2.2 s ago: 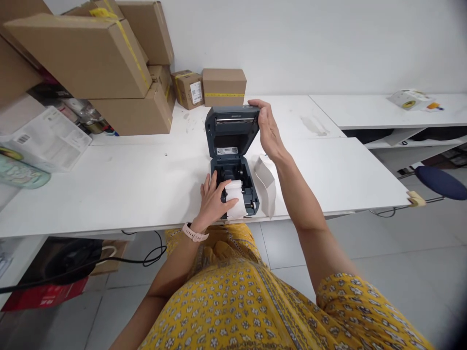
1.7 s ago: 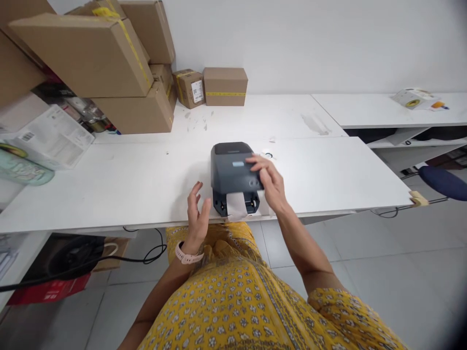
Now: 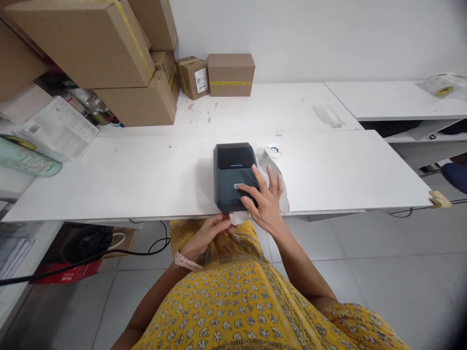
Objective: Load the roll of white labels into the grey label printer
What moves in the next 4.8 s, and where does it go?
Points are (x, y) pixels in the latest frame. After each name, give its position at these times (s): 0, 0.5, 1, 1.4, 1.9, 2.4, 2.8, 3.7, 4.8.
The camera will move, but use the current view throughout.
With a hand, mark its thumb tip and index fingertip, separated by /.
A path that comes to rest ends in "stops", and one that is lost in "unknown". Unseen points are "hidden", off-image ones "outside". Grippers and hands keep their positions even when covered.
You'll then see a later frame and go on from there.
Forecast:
grey label printer with hinged lid: (236, 177) (236, 177) (233, 159) (235, 155) (235, 154) (235, 153) (235, 152) (234, 152) (231, 152)
thin white paper roll: (239, 218) (236, 181) (236, 181) (236, 181) (234, 179) (327, 172) (296, 172) (294, 175) (294, 175)
thick roll of white labels: (272, 156) (272, 156) (272, 156) (272, 156) (272, 156) (272, 156) (272, 156) hidden (230, 169)
left hand: (232, 220)/(236, 222) (202, 186)/(206, 175) (219, 177)/(215, 167) (224, 176)/(216, 164) (218, 177)/(210, 156) stops
right hand: (241, 197)/(236, 189) (273, 192)/(269, 170) (262, 114)/(258, 90) (240, 125)/(234, 124) (229, 184)/(223, 178) (326, 176)/(322, 165) (299, 177)/(292, 168) unknown

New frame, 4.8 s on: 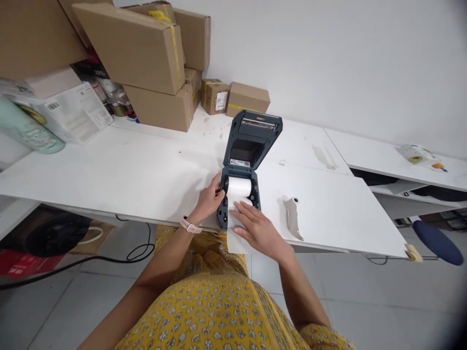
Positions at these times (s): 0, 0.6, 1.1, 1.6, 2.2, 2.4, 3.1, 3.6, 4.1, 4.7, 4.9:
grey label printer with hinged lid: (243, 171) (245, 171) (245, 171) (246, 175) (248, 178) (248, 184) (244, 195) stops
thick roll of white labels: (239, 187) (240, 188) (239, 188) (242, 191) (242, 191) (242, 191) (242, 191) (242, 191) (243, 247) stops
left hand: (222, 191)/(220, 172) (224, 190)/(220, 176) (232, 204)/(223, 182) (232, 210)/(221, 185) (248, 237)/(255, 211) (249, 246)/(256, 227) (234, 210)/(228, 193) (225, 225)/(217, 212) (246, 249)/(244, 245) (216, 213)/(216, 218) (219, 209)/(217, 193)
right hand: (234, 229)/(228, 210) (232, 234)/(228, 213) (232, 240)/(227, 218) (297, 117)/(276, 109) (295, 130)/(276, 127) (288, 157)/(277, 153) (254, 212)/(260, 195) (256, 213)/(261, 197) (256, 213)/(261, 197) (244, 214)/(240, 207) (264, 215)/(260, 201)

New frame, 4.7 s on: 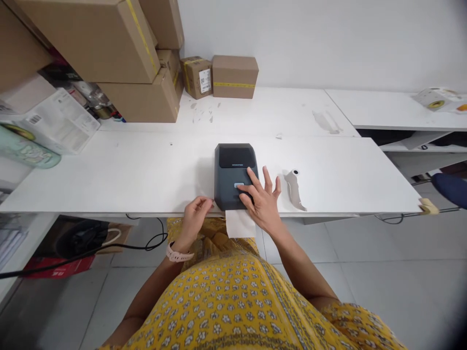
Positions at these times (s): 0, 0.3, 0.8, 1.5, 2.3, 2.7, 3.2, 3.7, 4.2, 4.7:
grey label printer with hinged lid: (236, 176) (236, 176) (240, 173) (236, 153) stops
thin white paper roll: (293, 178) (293, 178) (293, 178) (293, 178) (293, 178) (293, 178) (293, 178) (279, 165) (232, 179) (232, 180)
thick roll of white labels: (240, 224) (240, 224) (240, 224) (240, 224) (234, 170) (278, 154) (270, 164) stops
left hand: (212, 198)/(214, 203) (214, 194)/(210, 179) (210, 185)/(213, 168) (219, 177)/(216, 166) stops
right hand: (239, 194)/(234, 188) (259, 191)/(254, 179) (269, 184)/(262, 163) (261, 89)/(263, 81) (239, 182)/(223, 157) (279, 163)/(273, 143) (303, 166)/(297, 156) (277, 176)/(269, 164) (231, 180)/(228, 178) (235, 187)/(228, 188)

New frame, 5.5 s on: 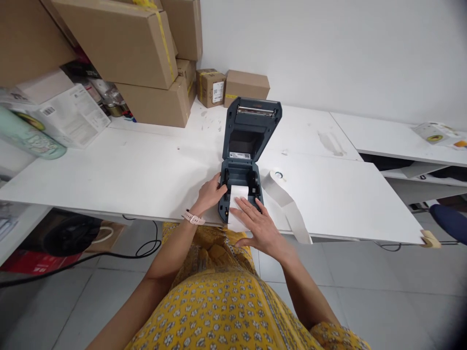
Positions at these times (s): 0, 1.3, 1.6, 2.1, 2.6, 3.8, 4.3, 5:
grey label printer with hinged lid: (244, 163) (244, 164) (244, 164) (246, 164) (244, 168) (242, 189) stops
thin white paper roll: (239, 193) (243, 192) (243, 192) (243, 193) (242, 195) (244, 229) stops
left hand: (224, 186)/(224, 174) (232, 183)/(226, 170) (232, 184)/(227, 170) (247, 211)/(248, 197) (247, 242)/(250, 227) (227, 227)/(225, 230) (254, 226)/(254, 230) (216, 205)/(219, 203)
right hand: (233, 243)/(229, 210) (246, 221)/(233, 212) (248, 224)/(234, 213) (258, 237)/(249, 213) (291, 96)/(268, 105) (258, 205)/(263, 189) (258, 205)/(265, 188) (240, 215)/(241, 196)

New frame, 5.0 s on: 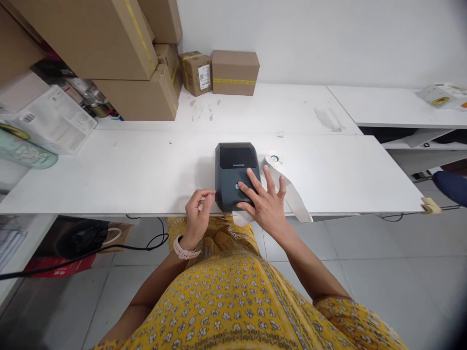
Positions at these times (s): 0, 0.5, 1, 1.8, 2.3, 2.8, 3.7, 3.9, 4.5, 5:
grey label printer with hinged lid: (237, 176) (240, 171) (236, 156) (238, 162) (238, 157) (237, 154) (233, 155) (234, 154) (237, 159) (235, 155)
thin white paper roll: (242, 218) (242, 218) (242, 218) (240, 172) (231, 155) (267, 148) (297, 171) stops
thick roll of white labels: (272, 163) (272, 163) (272, 163) (272, 163) (272, 163) (272, 163) (272, 163) (272, 163) (270, 161) (235, 169)
left hand: (211, 195)/(215, 194) (211, 187)/(212, 173) (223, 176)/(216, 164) (217, 177)/(217, 153) (218, 178)/(215, 155) (218, 177)/(214, 157) (219, 176)/(214, 157) (219, 177)/(215, 157) (217, 175)/(211, 156) (218, 174)/(211, 156)
right hand: (236, 203)/(235, 184) (272, 181)/(267, 152) (270, 89)/(273, 65) (240, 176)/(229, 172) (232, 156)/(227, 151) (273, 155)/(260, 147) (301, 176)/(295, 168) (305, 165)/(298, 151) (274, 169)/(269, 156) (237, 183)/(228, 163)

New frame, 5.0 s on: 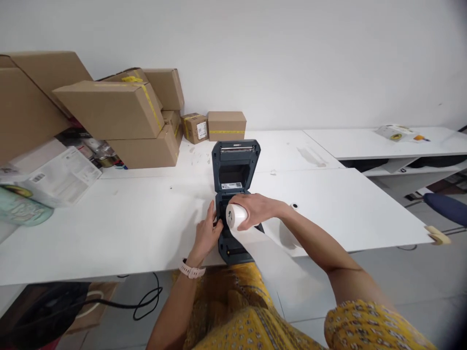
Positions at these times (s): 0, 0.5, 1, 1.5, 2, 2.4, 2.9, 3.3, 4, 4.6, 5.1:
grey label printer with hinged lid: (236, 198) (236, 196) (237, 196) (237, 195) (237, 195) (238, 194) (241, 213) (242, 221) stops
thick roll of white labels: (237, 215) (233, 212) (236, 212) (237, 212) (237, 212) (238, 215) (238, 215) (238, 215) (238, 215) (251, 283) (251, 284)
left hand: (220, 220)/(212, 201) (220, 220)/(214, 202) (221, 220)/(217, 204) (221, 220)/(217, 206) (223, 219)/(217, 207) (239, 250)/(215, 224) (238, 259)/(211, 229) (229, 237)/(216, 218) (224, 259)/(217, 247) (252, 282)/(249, 289) (207, 244)/(213, 239)
right hand: (240, 231)/(230, 209) (229, 224)/(224, 206) (233, 270)/(228, 237) (233, 272)/(230, 238) (233, 276)/(230, 240) (267, 209)/(262, 201) (283, 187)/(258, 182) (257, 234)/(264, 213) (257, 237)/(264, 216) (257, 241)/(254, 222) (255, 247)/(248, 232)

